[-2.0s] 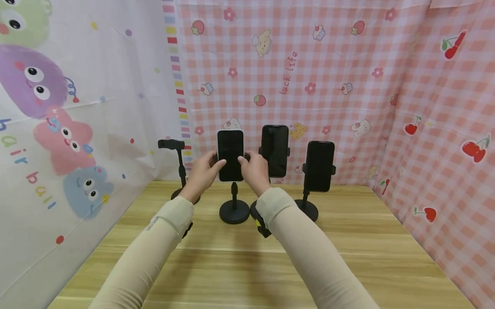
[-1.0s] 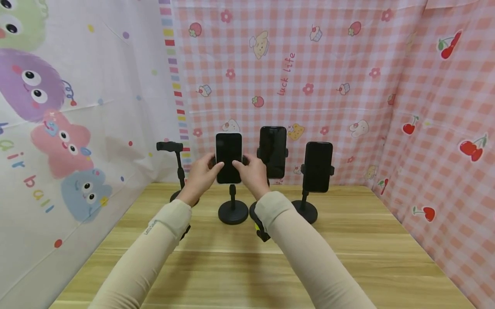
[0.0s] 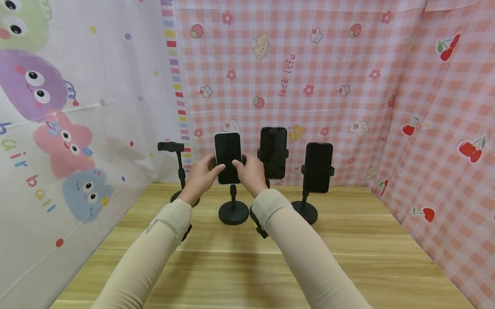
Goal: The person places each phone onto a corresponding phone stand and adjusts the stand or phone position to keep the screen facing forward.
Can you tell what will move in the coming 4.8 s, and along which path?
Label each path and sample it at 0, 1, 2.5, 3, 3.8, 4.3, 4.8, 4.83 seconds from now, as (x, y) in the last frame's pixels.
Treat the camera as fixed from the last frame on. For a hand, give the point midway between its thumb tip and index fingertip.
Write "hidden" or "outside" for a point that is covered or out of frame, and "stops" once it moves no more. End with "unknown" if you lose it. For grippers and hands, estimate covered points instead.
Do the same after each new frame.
left hand: (222, 165) (223, 164) (224, 160) (223, 159) (221, 163) (222, 170) (223, 178) (223, 178)
right hand: (236, 156) (237, 158) (240, 158) (241, 158) (238, 164) (239, 173) (239, 181) (239, 181)

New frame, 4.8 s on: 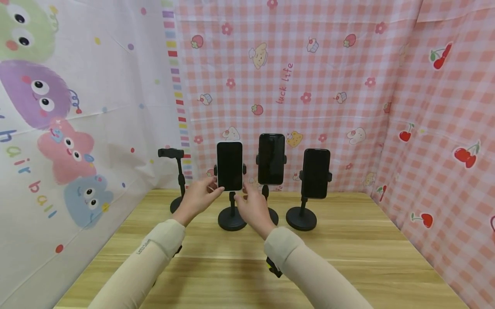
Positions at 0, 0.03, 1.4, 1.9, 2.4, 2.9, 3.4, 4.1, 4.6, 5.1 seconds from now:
left hand: (222, 183) (222, 183) (190, 184) (179, 174) (170, 163) (169, 152) (169, 153) (174, 153) stops
right hand: (238, 186) (238, 186) (263, 236) (275, 252) stops

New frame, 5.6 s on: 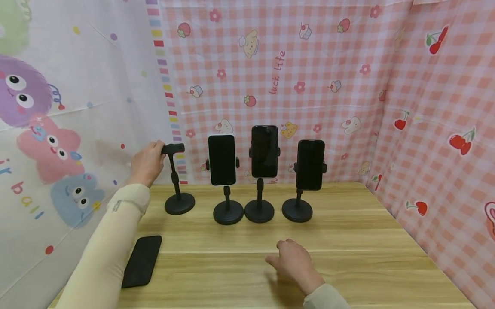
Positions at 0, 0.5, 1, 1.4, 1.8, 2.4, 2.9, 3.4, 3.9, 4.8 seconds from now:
black phone stand: (175, 177) (175, 179) (178, 187) (182, 191) (186, 194) (189, 199) (197, 206) (209, 214) (225, 213) (245, 207)
left hand: (167, 152) (165, 154) (169, 159) (173, 164) (176, 166) (179, 170) (187, 175) (199, 182) (216, 181) (240, 177)

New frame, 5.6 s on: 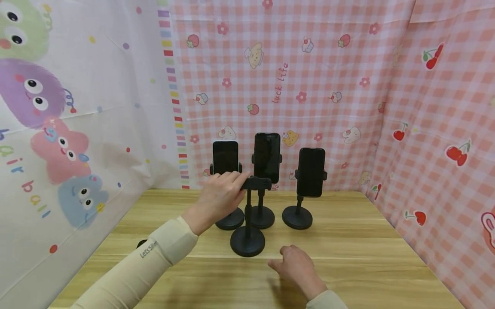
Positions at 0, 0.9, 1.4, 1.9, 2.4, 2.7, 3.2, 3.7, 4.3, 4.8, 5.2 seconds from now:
left hand: (247, 180) (235, 181) (226, 184) (216, 185) (194, 196) (181, 206) (166, 226) (158, 246) (159, 255) (155, 260) (155, 259)

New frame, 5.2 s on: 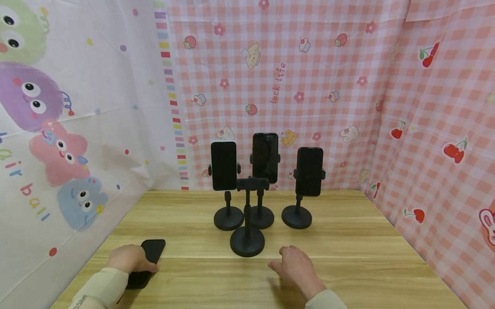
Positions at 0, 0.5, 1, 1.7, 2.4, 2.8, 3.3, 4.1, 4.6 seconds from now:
black phone stand: (247, 212) (247, 212) (247, 212) (247, 212) (247, 212) (247, 212) (247, 212) (247, 212) (248, 229)
black smartphone: (148, 260) (150, 257) (152, 252) (175, 236) (193, 225) (199, 221) (206, 215) (216, 203) (229, 198)
left hand: (154, 261) (154, 259) (155, 257) (178, 244) (195, 231) (204, 226) (212, 221) (227, 212) (239, 205)
right hand: (273, 255) (273, 255) (273, 252) (274, 248) (275, 244) (275, 235) (274, 216) (265, 180) (261, 178)

